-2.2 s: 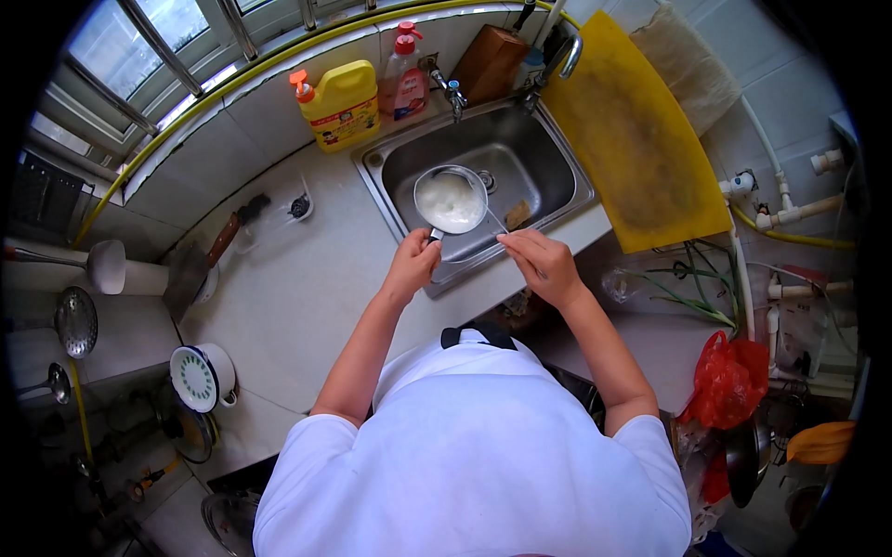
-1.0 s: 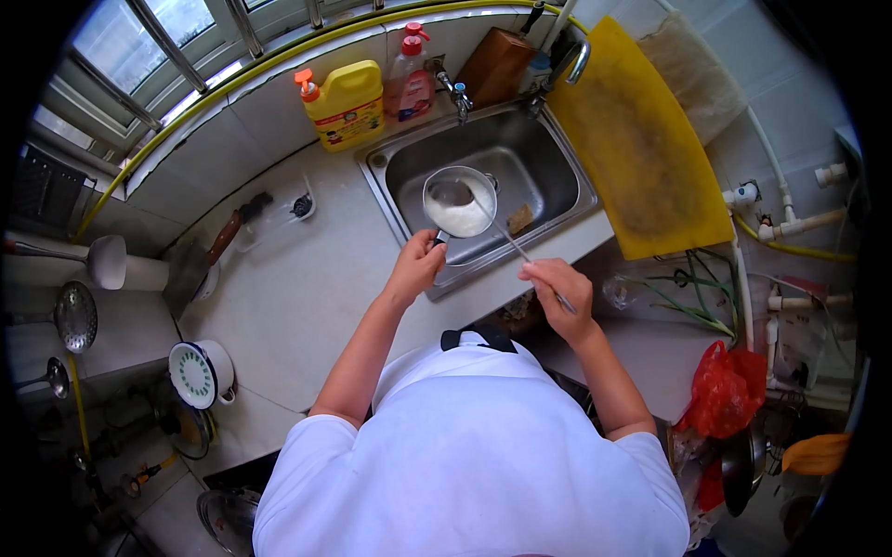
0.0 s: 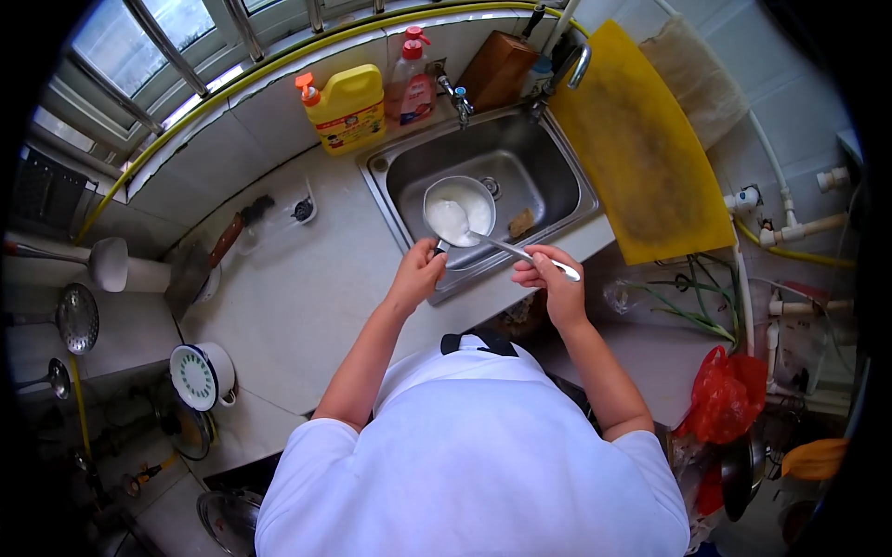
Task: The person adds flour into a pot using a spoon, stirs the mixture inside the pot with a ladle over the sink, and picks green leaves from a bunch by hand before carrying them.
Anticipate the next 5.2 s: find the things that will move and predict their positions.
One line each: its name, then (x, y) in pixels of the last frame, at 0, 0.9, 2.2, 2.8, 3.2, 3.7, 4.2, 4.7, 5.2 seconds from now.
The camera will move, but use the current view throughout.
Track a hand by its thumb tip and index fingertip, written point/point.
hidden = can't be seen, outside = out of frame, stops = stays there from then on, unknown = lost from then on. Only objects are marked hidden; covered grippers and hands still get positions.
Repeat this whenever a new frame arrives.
long-handled steel ladle: (499, 245) (504, 241) (502, 246) (516, 218) (495, 236) (510, 233) (498, 232) (504, 245) (511, 222)
right hand: (539, 257)/(526, 252) (524, 274)/(518, 262) (537, 260)/(525, 254) (549, 273)/(543, 261) (515, 283)/(508, 272) (546, 266)/(536, 253) (523, 282)/(511, 270) (543, 259)/(531, 253) (538, 274)/(531, 263)

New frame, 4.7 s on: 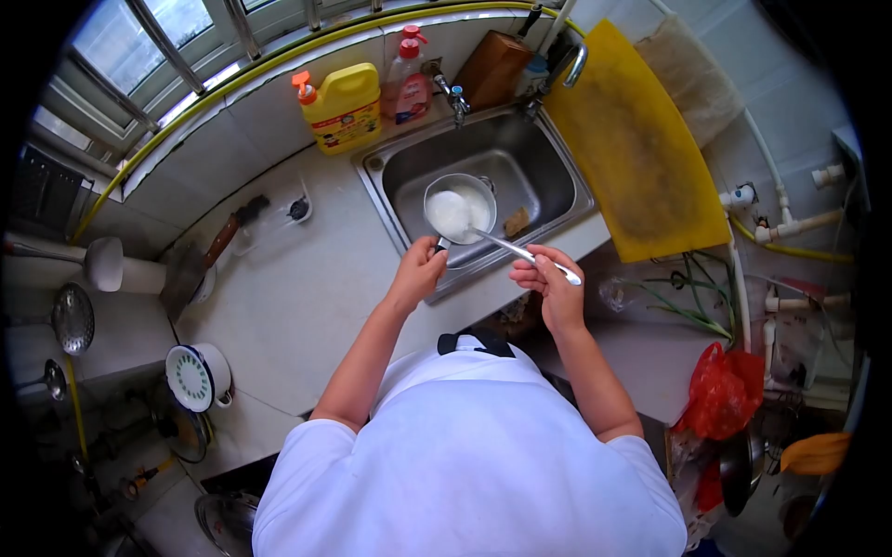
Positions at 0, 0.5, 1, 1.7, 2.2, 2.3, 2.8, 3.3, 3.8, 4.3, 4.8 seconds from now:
long-handled steel ladle: (502, 242) (509, 219) (497, 243) (496, 249) (491, 242) (493, 241) (497, 234) (495, 246) (512, 223) (495, 230) (497, 247)
right hand: (541, 256)/(528, 250) (536, 271)/(529, 260) (535, 259)/(524, 252) (531, 288)/(523, 275) (518, 285)/(507, 273) (518, 281)/(507, 269) (519, 277)/(507, 265) (531, 257)/(519, 252) (547, 260)/(538, 249) (522, 281)/(509, 268) (532, 266)/(520, 258)

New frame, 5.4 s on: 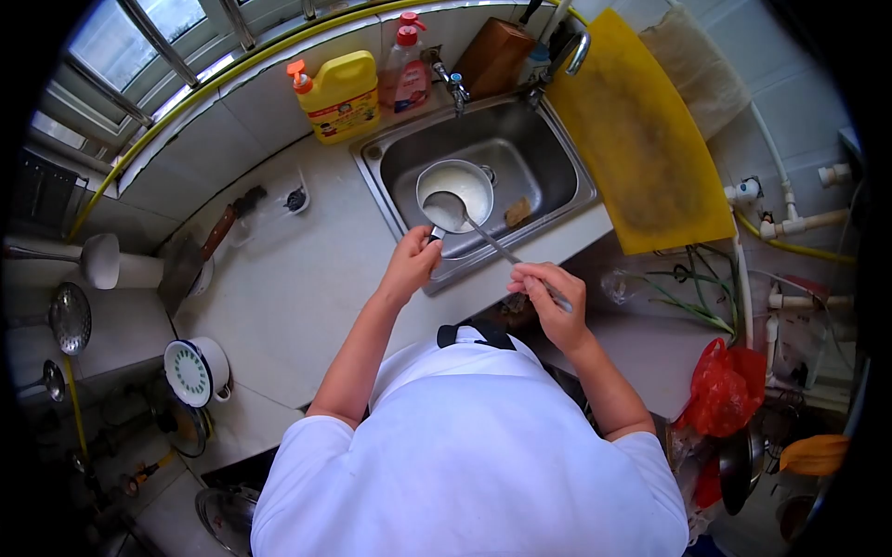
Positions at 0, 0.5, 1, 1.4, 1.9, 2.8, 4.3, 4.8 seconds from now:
long-handled steel ladle: (495, 244) (486, 246) (488, 228) (495, 218) (496, 231) (500, 248) (499, 219) (496, 234)
right hand: (529, 278)/(520, 270) (515, 287)/(504, 275) (511, 267)/(500, 255) (519, 257)/(506, 243) (523, 263)/(514, 255) (539, 297)/(525, 286) (524, 265)/(511, 253) (536, 252)/(525, 245)

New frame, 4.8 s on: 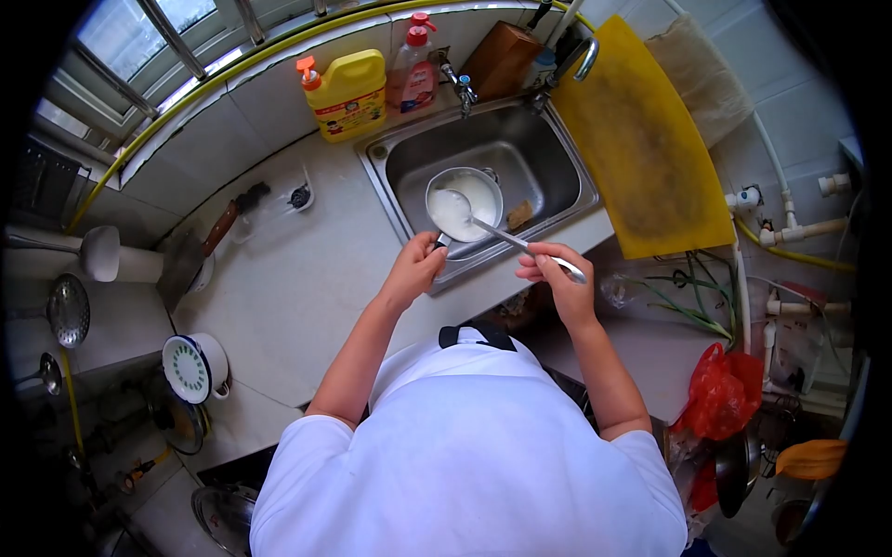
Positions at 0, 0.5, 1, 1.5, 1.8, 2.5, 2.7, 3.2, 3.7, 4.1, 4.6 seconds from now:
long-handled steel ladle: (503, 235) (507, 243) (503, 251) (506, 237) (499, 236) (511, 231) (512, 231) (489, 236) (485, 231) (511, 236) (519, 222)
right hand: (542, 254)/(531, 247) (540, 279)/(529, 267) (540, 301)/(524, 292) (538, 284)/(520, 272) (535, 283)/(516, 270) (533, 261)/(524, 248) (536, 261)/(526, 252) (512, 278)/(501, 263) (527, 286)/(506, 276) (538, 260)/(529, 251) (555, 255)/(546, 243)

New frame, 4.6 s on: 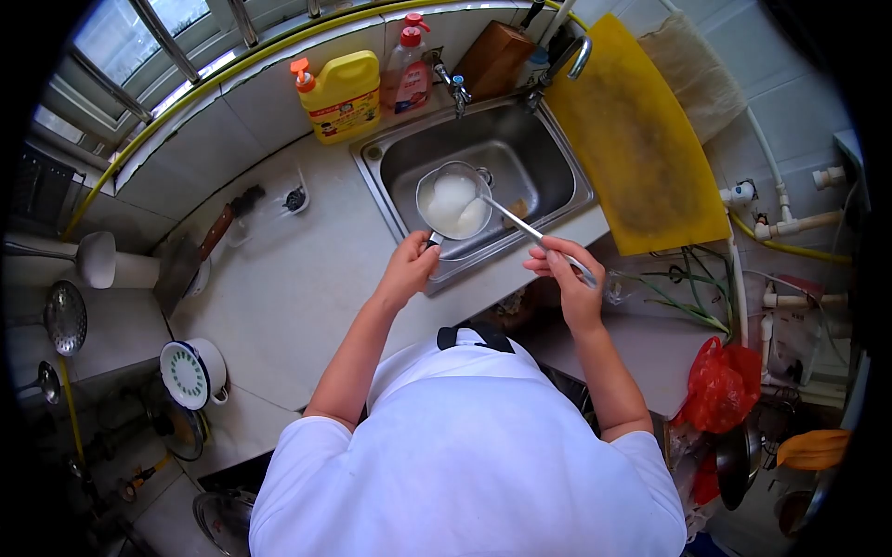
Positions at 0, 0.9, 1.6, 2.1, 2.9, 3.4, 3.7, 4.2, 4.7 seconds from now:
small steel saucepan with black handle: (453, 202) (452, 209) (447, 202) (448, 205) (443, 213) (459, 262) (469, 309) (457, 343) (459, 331)
long-handled steel ladle: (516, 220) (501, 234) (511, 211) (495, 235) (497, 234) (508, 297) (521, 336) (507, 362) (505, 349)
left hand: (439, 248)/(440, 244) (436, 253)/(436, 247) (432, 248)/(433, 243) (434, 250)/(435, 245) (428, 260)/(429, 254) (447, 311)/(447, 303) (460, 350)/(460, 342) (454, 381)/(454, 373) (454, 373)/(453, 362)
right hand: (553, 252)/(543, 240) (535, 249)/(522, 242) (544, 253)/(535, 241) (524, 257)/(513, 247) (521, 268)/(515, 257) (538, 313)/(528, 302) (551, 353)/(542, 340) (532, 382)/(525, 377) (546, 359)/(535, 346)

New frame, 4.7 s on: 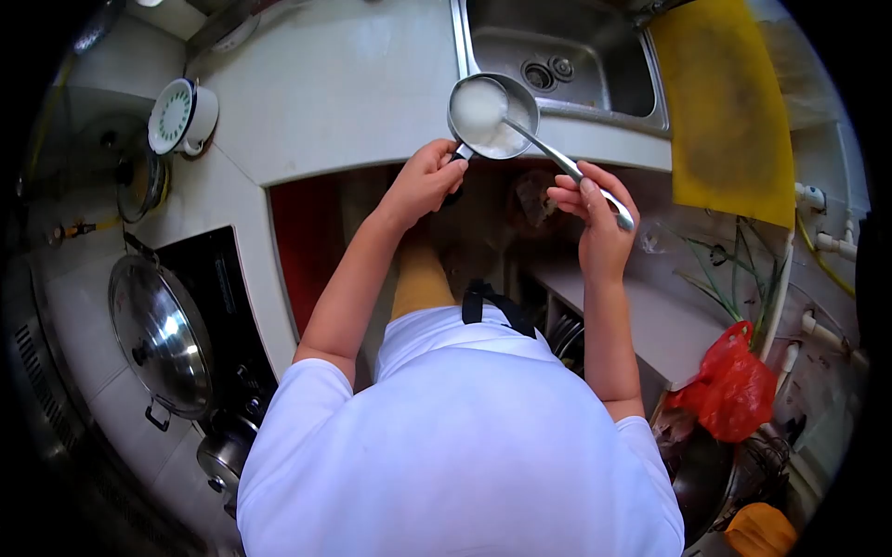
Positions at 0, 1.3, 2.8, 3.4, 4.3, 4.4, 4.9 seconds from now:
small steel saucepan with black handle: (493, 117) (489, 3) outside outside (522, 1) stops
long-handled steel ladle: (544, 148) (538, 3) (575, 6) (575, 4) (567, 16) (570, 10) outside
left hand: (465, 164)/(468, 160) (458, 32)/(462, 35) (496, 16)/(499, 20) (505, 22)/(505, 27) (498, 25)/(498, 31) (498, 23)/(498, 29) (498, 18)/(498, 24)
right hand: (590, 182)/(581, 164) (569, 44)/(552, 24) (614, 41)/(604, 30) (599, 42)/(591, 24) (610, 38)/(598, 33) (613, 37)/(602, 31) (610, 40)/(600, 23)

